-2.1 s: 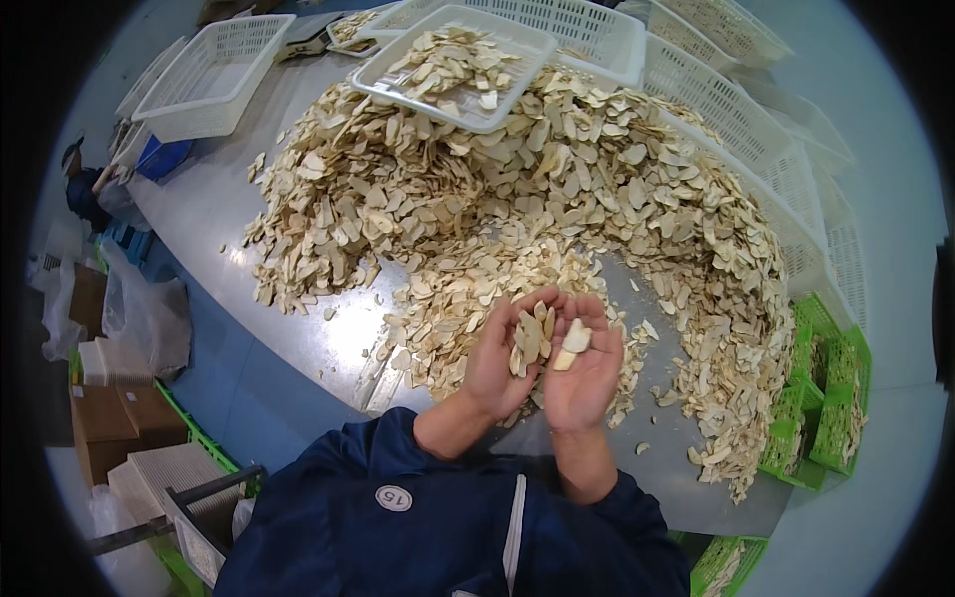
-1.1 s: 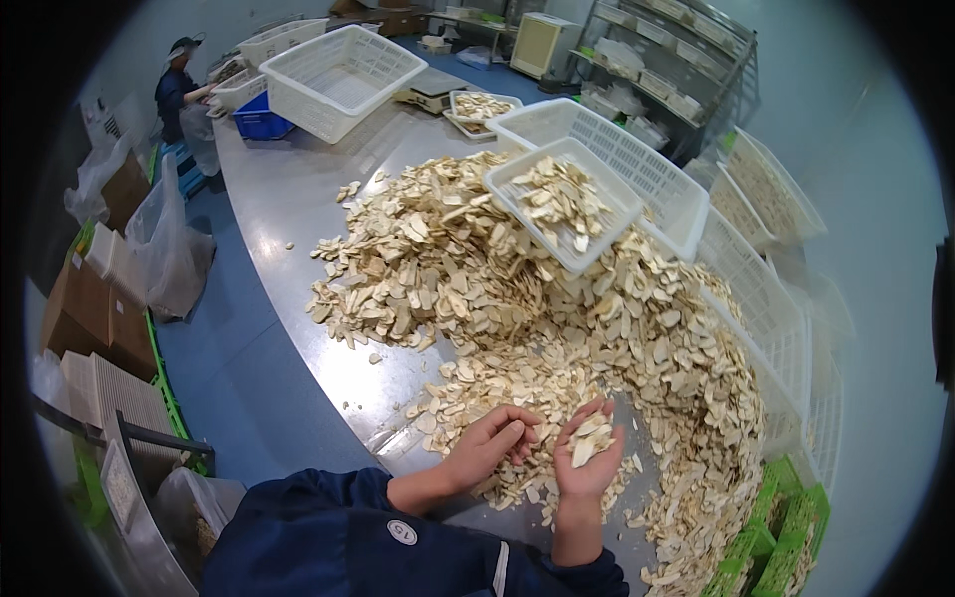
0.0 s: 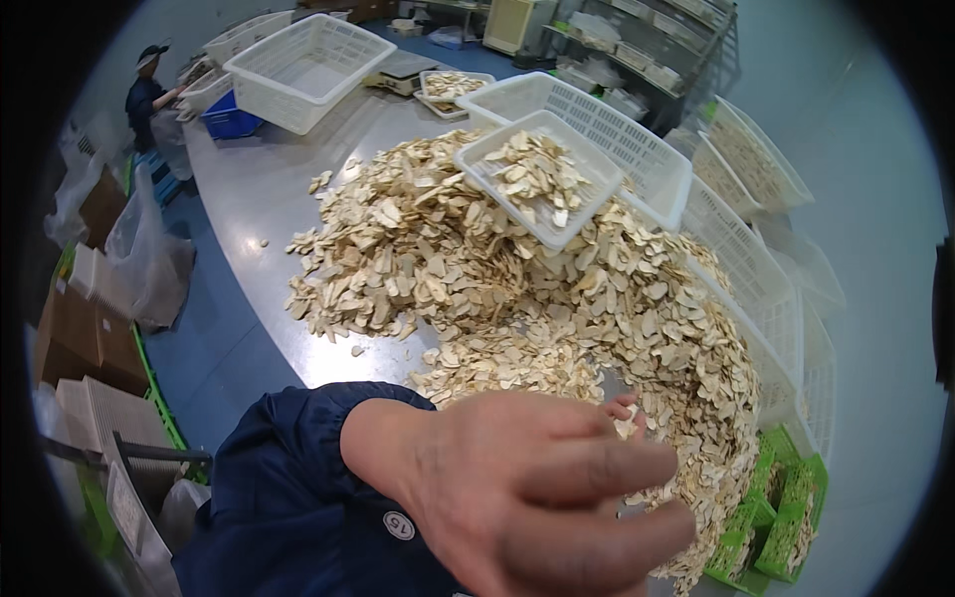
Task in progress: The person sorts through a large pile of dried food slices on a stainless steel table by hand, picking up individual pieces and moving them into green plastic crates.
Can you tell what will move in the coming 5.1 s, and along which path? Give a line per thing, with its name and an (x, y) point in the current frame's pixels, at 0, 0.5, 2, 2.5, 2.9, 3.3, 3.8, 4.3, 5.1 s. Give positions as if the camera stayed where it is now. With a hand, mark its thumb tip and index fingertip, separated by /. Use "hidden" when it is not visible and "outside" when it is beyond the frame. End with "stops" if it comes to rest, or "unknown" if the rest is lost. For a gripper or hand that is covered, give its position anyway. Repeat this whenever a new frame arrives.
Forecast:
handful of long dried slices: (627, 422) (625, 418) (544, 367) (559, 325) (567, 338) (564, 153) hidden hidden hidden
left hand: (638, 491)/(651, 518) (600, 518)/(619, 532) (531, 346)/(555, 336) (542, 299)/(569, 279) (563, 308)/(584, 299) (562, 114)/(567, 118) (497, 491)/(505, 501) (490, 488)/(490, 504) (551, 199)/(556, 183)
right hand: (641, 409)/(638, 390) (641, 405)/(638, 389) (589, 451)/(608, 425) (559, 556)/(573, 542) (560, 552)/(574, 538) (559, 553)/(570, 540) (561, 523)/(575, 503) (562, 511)/(575, 492) (568, 509)/(577, 488)

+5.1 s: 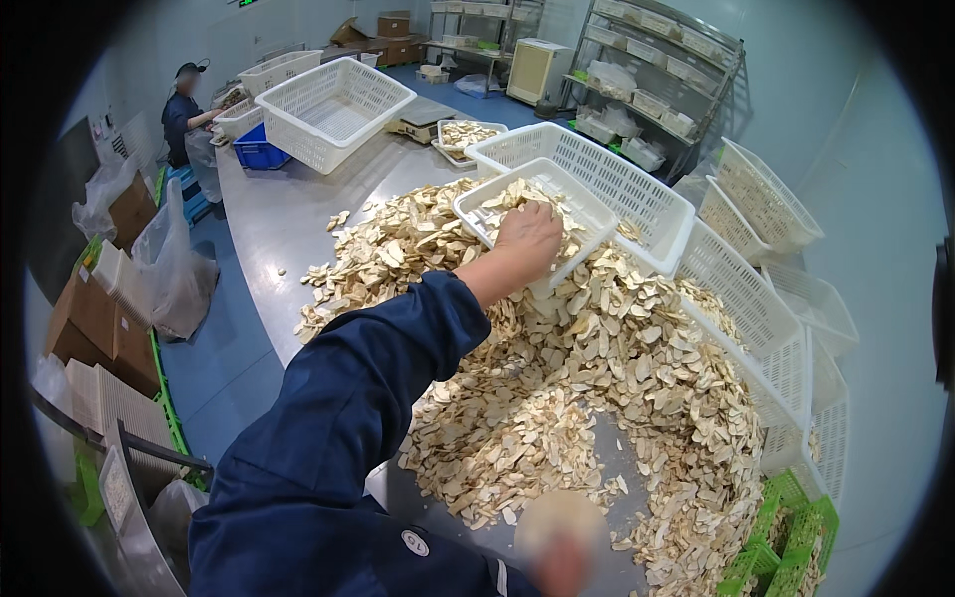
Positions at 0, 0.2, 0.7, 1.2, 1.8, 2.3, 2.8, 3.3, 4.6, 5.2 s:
left hand: (544, 246)/(549, 230) (548, 236)/(554, 229) (509, 479)/(520, 474) (491, 528)/(491, 521) (480, 513)/(480, 507) (474, 509)/(472, 504) (473, 512)/(471, 509) (459, 517)/(465, 510) (463, 512)/(465, 510) (465, 512)/(467, 508)
right hand: (549, 552)/(560, 531) (552, 551)/(558, 533) (546, 542)/(555, 525) (520, 532)/(530, 519) (489, 523)/(490, 517) (483, 523)/(489, 516) (487, 529)/(494, 519) (524, 528)/(530, 520) (624, 462)/(621, 454) (660, 442)/(654, 431)

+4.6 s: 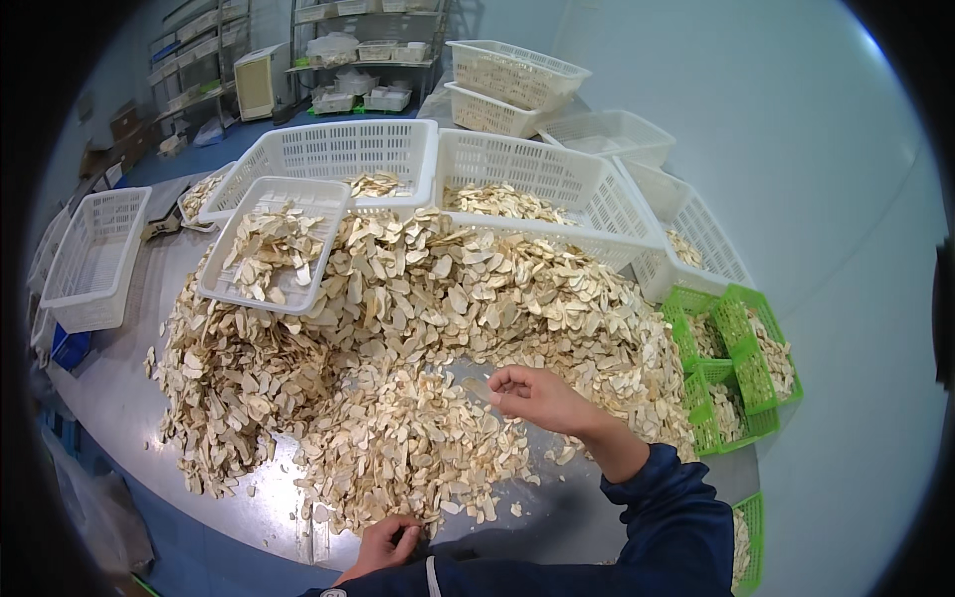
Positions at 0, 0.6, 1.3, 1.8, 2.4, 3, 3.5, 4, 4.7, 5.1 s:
left hand: (415, 530)/(417, 526) (416, 529)/(416, 524) (419, 515)/(418, 510) (380, 534)/(382, 526) (518, 519)/(526, 500) (462, 486)/(474, 481) (463, 486)/(479, 486) (465, 485)/(486, 484) (465, 498)/(489, 496) (465, 499)/(489, 498)
right hand: (494, 402)/(488, 393) (513, 362)/(503, 354) (529, 512)/(530, 468) (425, 462)/(420, 443) (568, 458)/(568, 438) (523, 452)/(519, 440) (522, 453)/(521, 435) (525, 422)/(529, 398) (525, 411)/(523, 391) (541, 405)/(538, 397)

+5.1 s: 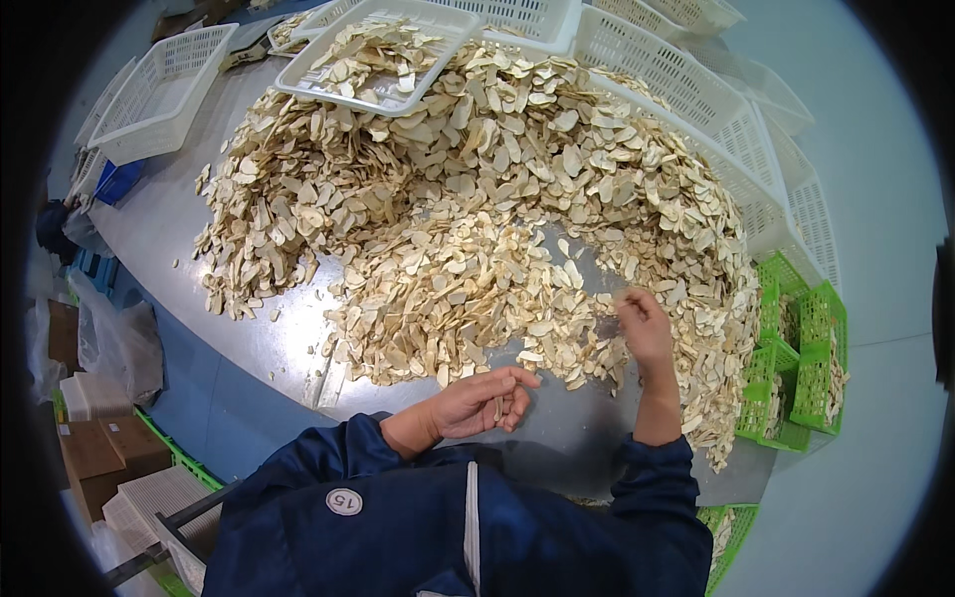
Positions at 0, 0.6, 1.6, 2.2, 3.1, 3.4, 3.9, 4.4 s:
small bunch of oval dried slices: (498, 407) (495, 409) (503, 389) (490, 382) (493, 372) (491, 386) (493, 377) (459, 399)
left hand: (509, 379)/(534, 386) (507, 378)/(534, 383) (524, 389)/(537, 379) (488, 360)/(513, 364) (475, 345)/(516, 344) (484, 363)/(516, 368) (479, 348)/(516, 348) (464, 366)/(476, 381)
right hand: (620, 305)/(619, 295) (573, 277)/(582, 274) (635, 302)/(633, 302) (558, 332)/(562, 318) (606, 354)/(609, 334) (616, 371)/(620, 351) (605, 341)/(612, 328) (574, 363)/(576, 343)

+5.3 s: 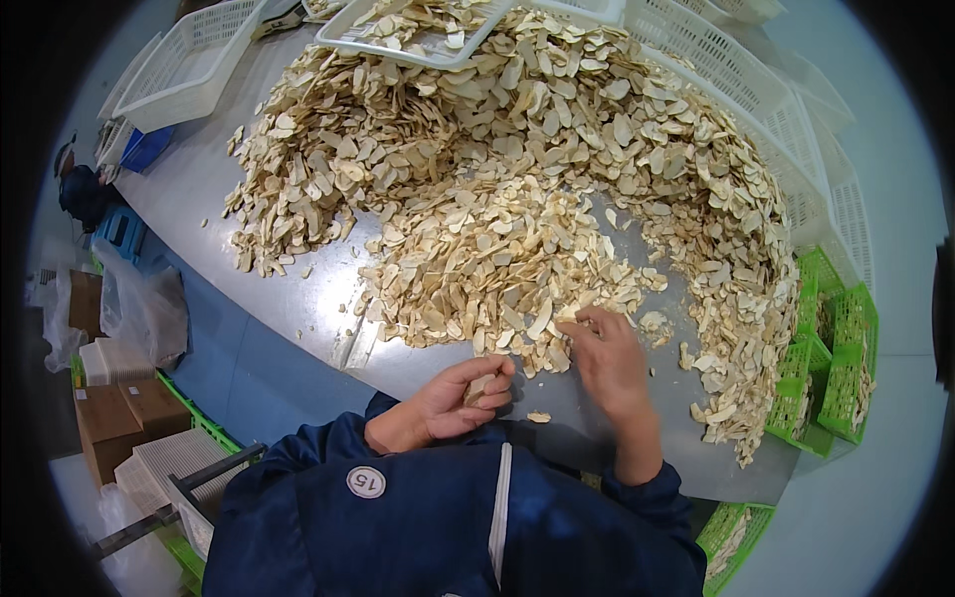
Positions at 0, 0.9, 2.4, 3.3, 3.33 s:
small bunch of oval dried slices: (479, 388) (465, 365) hidden (664, 495) (665, 511)
left hand: (497, 358)/(511, 371) (468, 332)/(497, 343) (552, 315)/(553, 290) (554, 364)/(571, 357) (550, 363)/(566, 354)
right hand: (583, 339)/(574, 323) (540, 347)/(536, 335) (578, 303)/(554, 268) (690, 485)/(689, 475) (693, 504)/(694, 495)

